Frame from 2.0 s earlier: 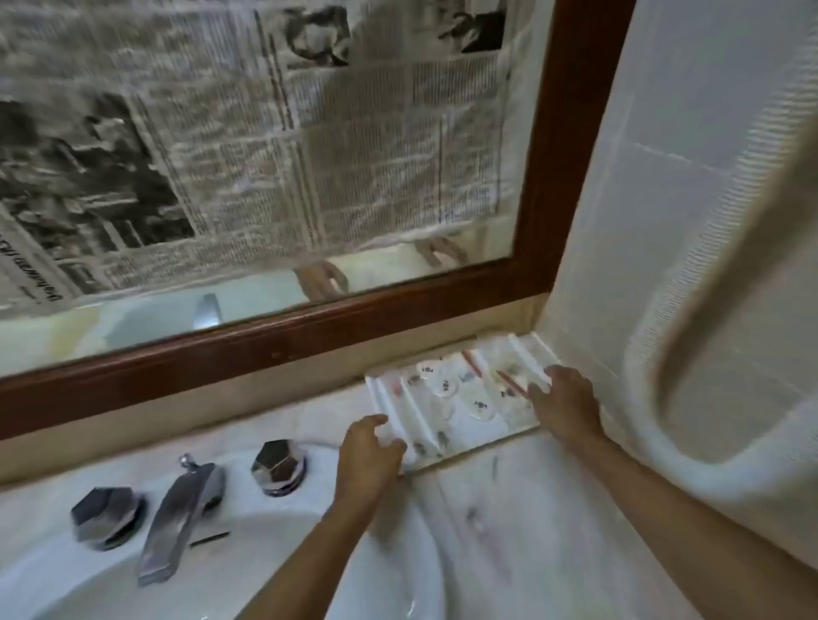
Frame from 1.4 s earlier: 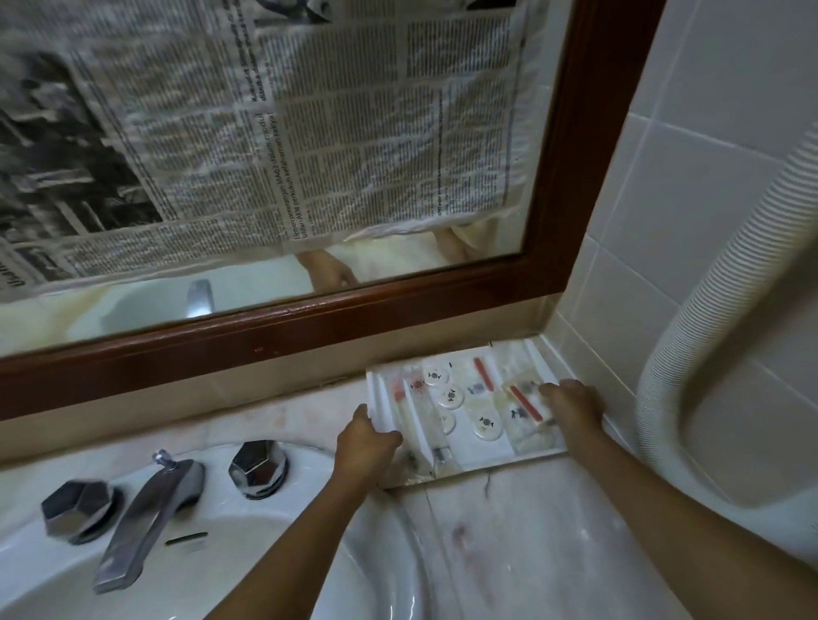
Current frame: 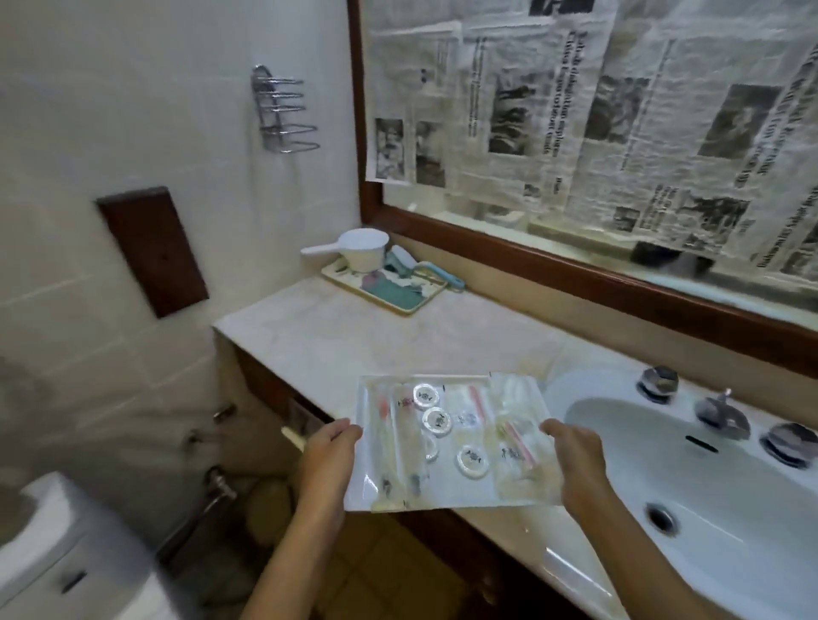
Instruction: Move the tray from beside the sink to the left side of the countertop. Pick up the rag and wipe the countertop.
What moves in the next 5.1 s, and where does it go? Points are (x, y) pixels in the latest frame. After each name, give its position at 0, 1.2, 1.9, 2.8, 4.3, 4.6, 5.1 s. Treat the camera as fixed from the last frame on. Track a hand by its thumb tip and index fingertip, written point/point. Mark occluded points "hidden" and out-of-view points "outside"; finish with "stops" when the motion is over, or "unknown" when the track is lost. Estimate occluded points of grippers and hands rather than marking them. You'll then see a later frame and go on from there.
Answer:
white tray of toiletries: (454, 441) (299, 352) (291, 348) (292, 327) stops
green rag: (392, 290) (392, 290) (392, 290) (382, 290) (574, 340) (573, 340) (513, 345)
left hand: (362, 425)/(361, 421) (248, 320)/(248, 316) (275, 311)/(261, 301) (353, 344)/(361, 334) (435, 345)/(439, 337) stops
right hand: (538, 423)/(540, 436) (320, 280)/(325, 288) (324, 288)/(328, 288) (399, 294)/(400, 289) (554, 339)/(569, 332) (549, 336)/(564, 330) (497, 345)/(507, 335)

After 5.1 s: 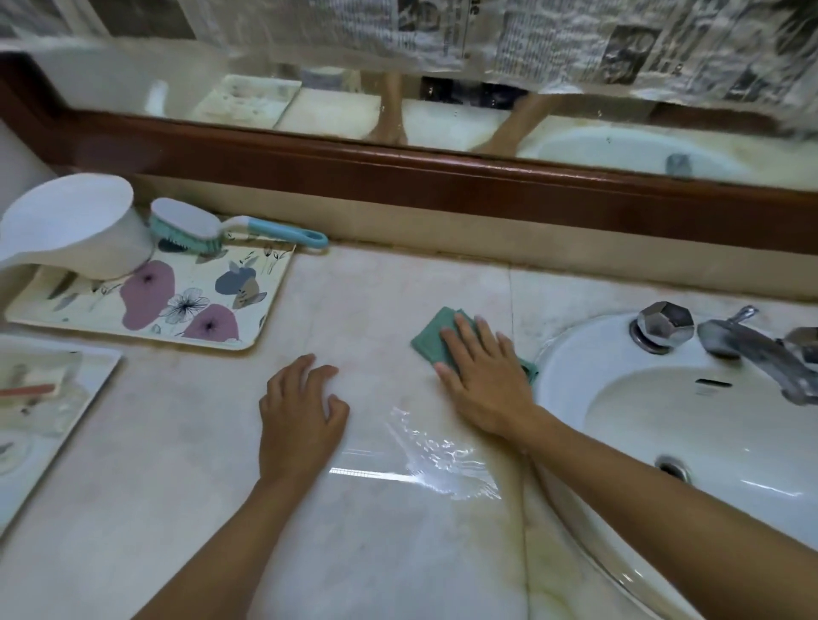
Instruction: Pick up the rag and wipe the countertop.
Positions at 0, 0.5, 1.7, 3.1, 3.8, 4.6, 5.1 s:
green rag: (463, 345) (492, 304) (308, 598) (378, 457) (481, 458) (414, 558) outside
left hand: (331, 403)/(332, 375) (327, 398)/(330, 375) (159, 505)/(188, 471) (277, 452)/(289, 417) (289, 451)/(293, 418) (287, 455)/(291, 417) (295, 458)/(300, 422)
right hand: (440, 361)/(443, 325) (453, 298)/(453, 274) outside/(244, 577) (333, 465)/(335, 419) (441, 452)/(443, 408) (360, 562)/(362, 501) outside/(590, 611)

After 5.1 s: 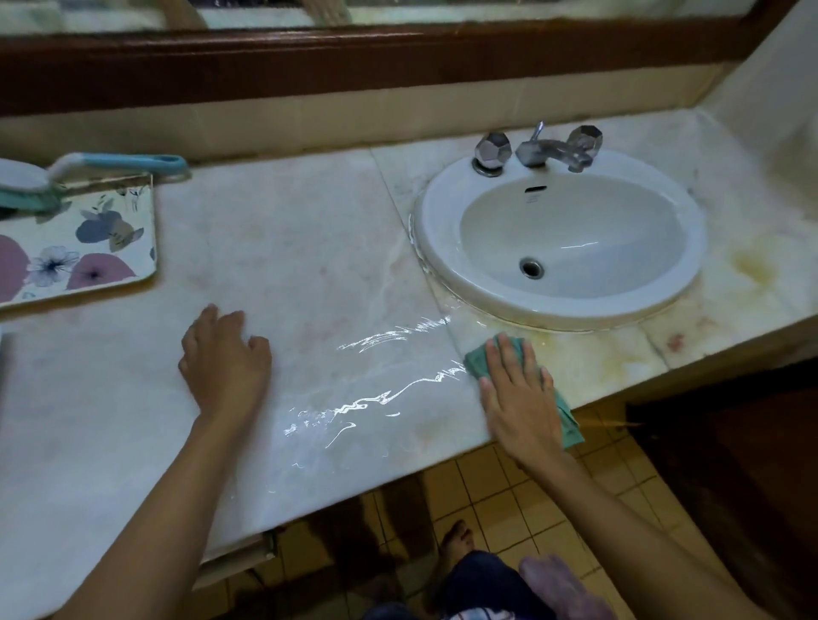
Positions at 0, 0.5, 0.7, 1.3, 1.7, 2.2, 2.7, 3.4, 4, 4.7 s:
green rag: (521, 387) (368, 300) (384, 260) (510, 387) (573, 381) (435, 317) (588, 371) (721, 327) (807, 266) (738, 236)
left hand: (248, 343)/(238, 318) (290, 313)/(286, 292) (291, 311)/(287, 292) (286, 317)/(285, 297) (377, 335)/(377, 315) (361, 374)/(359, 349) (413, 361)/(409, 337) (674, 280)/(669, 266) (685, 257)/(677, 267) (681, 256)/(668, 260)
right hand: (487, 376)/(496, 335) (330, 301)/(331, 270) (353, 258)/(357, 230) (474, 386)/(475, 343) (547, 361)/(560, 328) (399, 321)/(393, 288) (551, 369)/(549, 332) (731, 320)/(707, 304) (803, 244)/(805, 231) (721, 232)/(696, 215)

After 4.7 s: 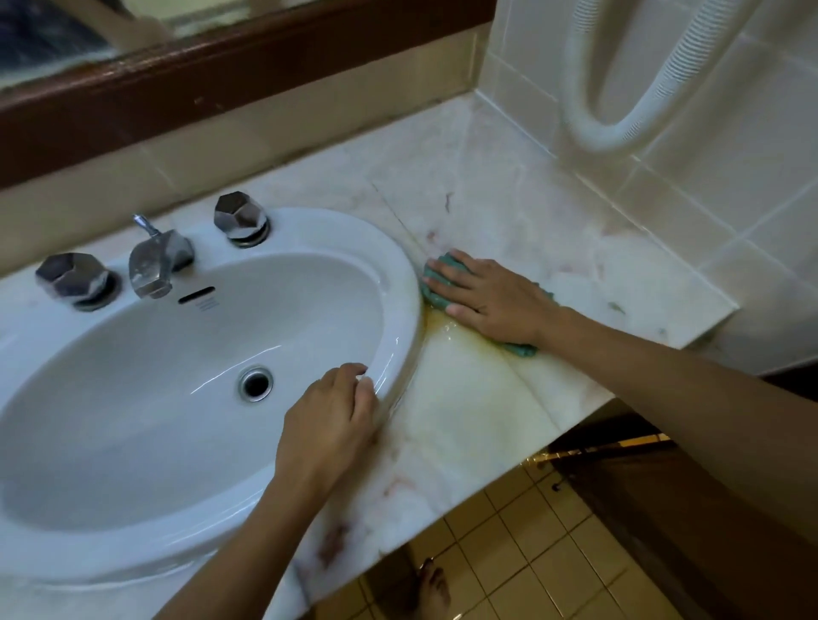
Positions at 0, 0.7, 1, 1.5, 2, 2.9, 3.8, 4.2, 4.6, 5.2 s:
green rag: (483, 300) (510, 395) (466, 423) (240, 588) outside outside (609, 291) (473, 166) (495, 193) (487, 289)
left hand: (358, 380)/(364, 375) (356, 378)/(364, 372) (336, 413)/(351, 390) outside outside outside (425, 307)/(389, 278) (430, 287)/(388, 262) (426, 293)/(387, 261) (406, 281)/(388, 261)
right hand: (450, 304)/(430, 275) (493, 388)/(471, 350) (425, 407)/(432, 358) outside/(235, 552) outside outside (546, 269)/(554, 235) (421, 163)/(425, 142) (452, 196)/(438, 179) (440, 295)/(426, 268)

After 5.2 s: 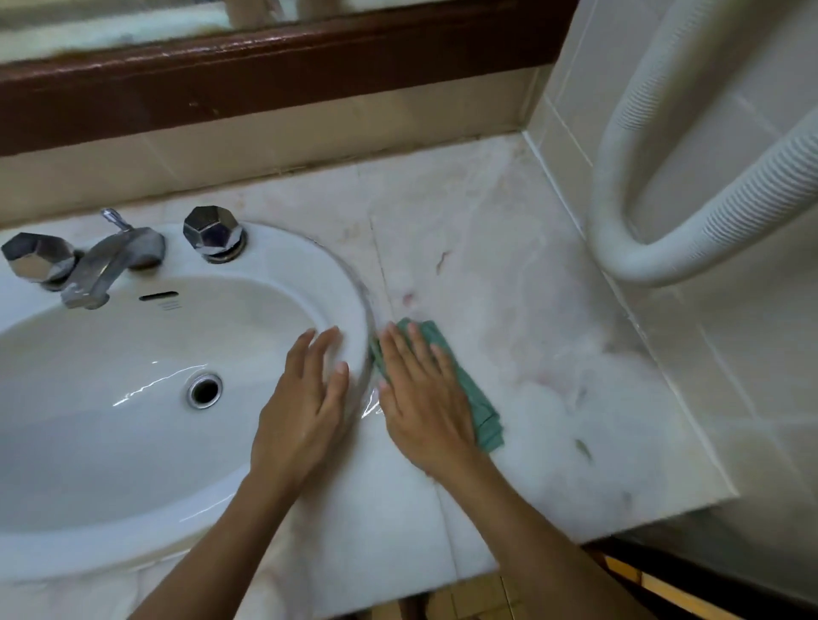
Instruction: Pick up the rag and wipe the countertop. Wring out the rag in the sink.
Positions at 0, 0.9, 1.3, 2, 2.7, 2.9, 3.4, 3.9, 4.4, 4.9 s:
green rag: (441, 384) (375, 522) outside outside outside outside (61, 391) (54, 378) outside outside
left hand: (341, 362)/(336, 328) outside outside outside outside outside (6, 385)/(30, 368) (75, 432)/outside outside outside
right hand: (383, 379)/(386, 338) (319, 508)/(338, 448) outside outside outside outside (23, 435)/(44, 419) (124, 371)/(33, 327) outside outside

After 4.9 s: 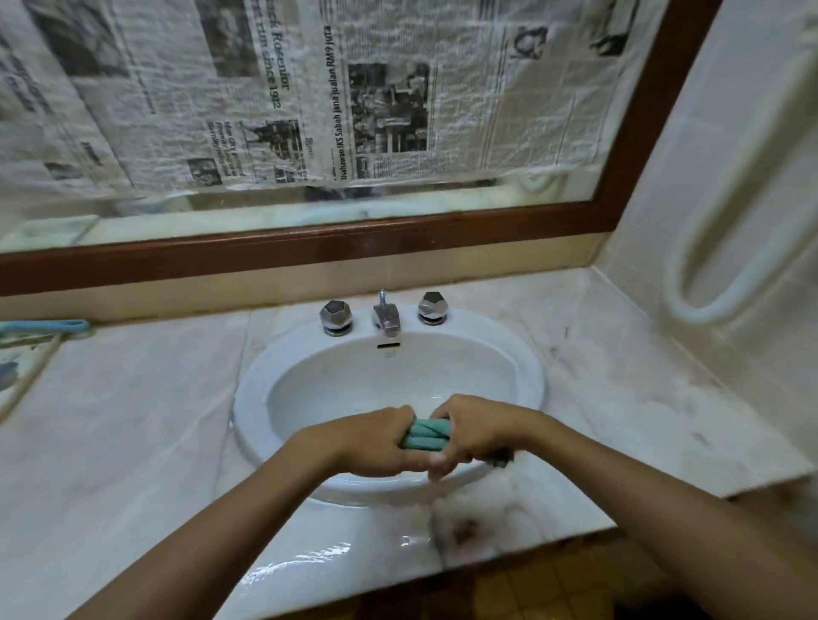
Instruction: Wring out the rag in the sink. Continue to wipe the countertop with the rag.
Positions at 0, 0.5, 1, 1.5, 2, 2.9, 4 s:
green rag: (429, 435) (549, 494) (646, 378) (627, 358) (554, 317) (591, 445) (491, 502)
left hand: (443, 457)/(413, 442) (522, 461)/(531, 440) (542, 400)/(532, 370) (548, 394)/(533, 376) (547, 394)/(531, 376) (541, 382)/(535, 378) (266, 586)/(255, 556)
right hand: (429, 480)/(437, 454) (541, 482)/(529, 492) (642, 393)/(634, 370) (618, 367)/(613, 353) (547, 325)/(539, 309) (579, 467)/(567, 429) (447, 520)/(481, 484)

